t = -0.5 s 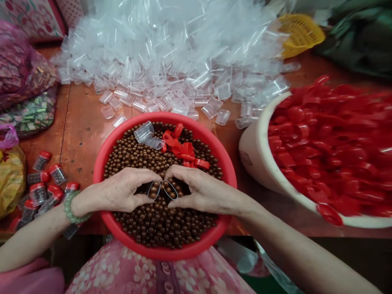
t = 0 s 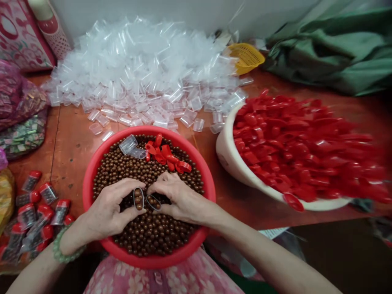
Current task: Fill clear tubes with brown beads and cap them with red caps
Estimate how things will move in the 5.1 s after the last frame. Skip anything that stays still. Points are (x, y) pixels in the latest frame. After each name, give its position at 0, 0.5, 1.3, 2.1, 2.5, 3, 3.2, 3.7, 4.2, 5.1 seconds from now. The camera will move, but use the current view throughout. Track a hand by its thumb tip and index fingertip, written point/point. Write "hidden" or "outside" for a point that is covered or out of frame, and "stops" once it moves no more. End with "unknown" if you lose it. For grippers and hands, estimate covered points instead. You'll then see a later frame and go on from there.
clear plastic tube: (138, 199) (130, 192) (135, 189) (137, 187) (135, 189) (128, 183) (127, 183) (122, 180) (120, 184) (119, 183)
red plastic cap: hidden (183, 166) (157, 179) (145, 172) (134, 176) (137, 178) (136, 174) (141, 169) (143, 169) (119, 169)
left hand: (140, 206)/(147, 189) (143, 201)/(138, 196) (146, 197)/(146, 191) (146, 196)/(149, 190) (145, 197)/(154, 182) (137, 190)/(144, 181) (137, 190)/(143, 181) (133, 190)/(135, 176) (127, 193)/(134, 178) (124, 194)/(131, 179)
right hand: (156, 207)/(150, 199) (182, 173)/(179, 172) (154, 191)/(154, 167) (147, 176)/(145, 166) (141, 181)/(129, 174) (147, 185)/(136, 178) (144, 181)/(135, 173) (149, 177)/(141, 168) (146, 174)/(141, 163) (127, 175)/(117, 167)

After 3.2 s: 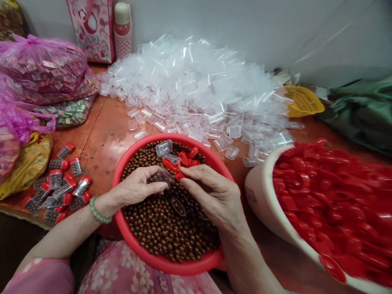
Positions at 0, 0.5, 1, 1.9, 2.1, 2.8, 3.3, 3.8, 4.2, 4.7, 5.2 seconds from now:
red plastic cap: (176, 171) (181, 168) (186, 168) (167, 160) (160, 162) (159, 162) (163, 163) (164, 167) (159, 166) (161, 164) (152, 159)
left hand: (171, 186)/(176, 180) (169, 184)/(172, 173) (168, 185)/(175, 174) (167, 184)/(170, 174) (167, 183)/(171, 171) (166, 176)/(170, 172) (171, 176)/(174, 177) (171, 179)/(170, 184) (168, 173)/(166, 185) (164, 168)/(167, 174) (160, 163)/(169, 165)
right hand: (181, 180)/(175, 170) (187, 178)/(181, 168) (189, 174)/(186, 163) (172, 168)/(167, 157) (168, 169)/(161, 163) (163, 175)/(156, 162) (156, 182)/(161, 158) (154, 184)/(159, 163) (155, 177)/(153, 152) (162, 183)/(160, 157) (146, 182)/(151, 154)

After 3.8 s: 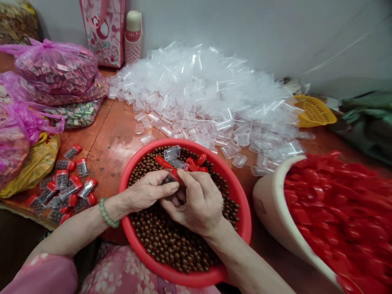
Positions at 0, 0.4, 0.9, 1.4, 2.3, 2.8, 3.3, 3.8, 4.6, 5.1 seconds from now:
clear plastic tube: (172, 183) (165, 184) (167, 181) (165, 181) (157, 180) (157, 187) (158, 190) (160, 201) hidden hidden
red plastic cap: (175, 173) (170, 171) (173, 169) (163, 164) (162, 166) (162, 175) (163, 176) (163, 187) hidden hidden
left hand: (183, 186)/(180, 190) (180, 180)/(176, 191) (175, 174)/(178, 180) (172, 169)/(180, 171) (153, 150)/(167, 174) (157, 162)/(165, 181) unknown
right hand: (163, 190)/(172, 169) (166, 182)/(164, 157) (173, 189)/(173, 163) (155, 187)/(162, 158) (151, 186)/(160, 155) (151, 190)/(155, 165) (150, 192)/(155, 167) (152, 198)/(153, 182) (190, 206)/(188, 198) (214, 193)/(208, 188)

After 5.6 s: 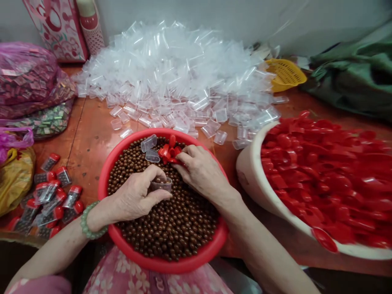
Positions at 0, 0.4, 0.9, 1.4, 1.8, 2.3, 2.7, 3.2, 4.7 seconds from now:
clear plastic tube: (161, 185) (156, 181) (156, 187) (157, 184) (158, 184) (153, 185) (153, 184) (148, 179) (142, 173)
red plastic cap: (174, 158) (164, 161) (155, 170) (182, 159) (166, 175) (165, 178) (175, 185) (172, 172) (168, 174)
left hand: (168, 192)/(166, 185) (165, 189)/(164, 180) (164, 194)/(163, 189) (167, 193)/(168, 186) (164, 193)/(165, 190) (163, 192)/(167, 187) (161, 192)/(165, 186) (159, 186)/(161, 176) (153, 181)/(154, 170)
right hand: (175, 164)/(176, 163) (171, 172)/(163, 170) (163, 186)/(150, 180) (179, 179)/(176, 169) (178, 185)/(167, 176) (178, 188)/(166, 176) (189, 190)/(174, 181) (182, 171)/(176, 172) (168, 184)/(172, 169)

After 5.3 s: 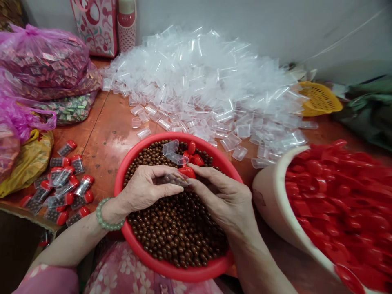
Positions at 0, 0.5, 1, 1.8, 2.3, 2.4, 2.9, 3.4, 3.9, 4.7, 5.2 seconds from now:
clear plastic tube: (173, 180) (172, 178) (171, 179) (175, 184) (168, 197) (170, 199) (168, 223) hidden hidden hidden hidden
clear plastic tube: (176, 158) (176, 158) (176, 158) (176, 158) (176, 158) (176, 158) (176, 158) (178, 161) (179, 164) (187, 182) (185, 187)
red plastic cap: (187, 172) (186, 171) (179, 174) (182, 174) (171, 183) (174, 185) (169, 207) hidden hidden hidden hidden
left hand: (185, 190)/(188, 181) (184, 188)/(185, 182) (179, 187)/(177, 188) (189, 190)/(186, 189) (175, 168)/(184, 187) (173, 168)/(179, 185) (162, 188)/(174, 194) (71, 179)/(68, 177) (156, 165)/(158, 159) (169, 153)/(183, 154) (182, 155)/(181, 152)
right hand: (188, 179)/(184, 167) (189, 177)/(190, 162) (182, 181)/(177, 172) (169, 190)/(177, 164) (163, 199)/(169, 174) (163, 198)/(171, 173) (157, 215)/(160, 196) (181, 166)/(177, 154) (185, 163)/(180, 160) (197, 185)/(189, 187) (191, 193)/(183, 197)

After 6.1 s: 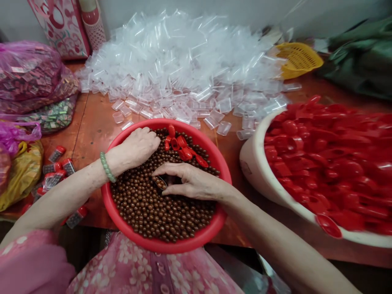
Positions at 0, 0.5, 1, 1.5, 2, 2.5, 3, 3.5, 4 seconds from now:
clear plastic tube: hidden hidden hidden (151, 180) (152, 170) (147, 161) (147, 161) (144, 167) (142, 169)
clear plastic tube: (160, 182) (163, 180) (170, 177) (175, 174) (171, 175) (171, 178) (168, 177) (164, 177) hidden
left hand: (153, 147)/(152, 148) (148, 148)/(148, 150) (144, 167)/(141, 170) (146, 185)/(164, 186) (151, 186)/(165, 169) (147, 173)/(158, 152) (148, 171)/(160, 152) (152, 174)/(158, 166) (151, 179)/(153, 173)
right hand: (161, 193)/(151, 178) (165, 190)/(153, 176) (171, 187)/(159, 173) (175, 185)/(165, 171) (171, 183)/(163, 170) (171, 186)/(163, 174) (167, 186)/(160, 175) (169, 178)/(159, 166) (155, 167)/(149, 168)

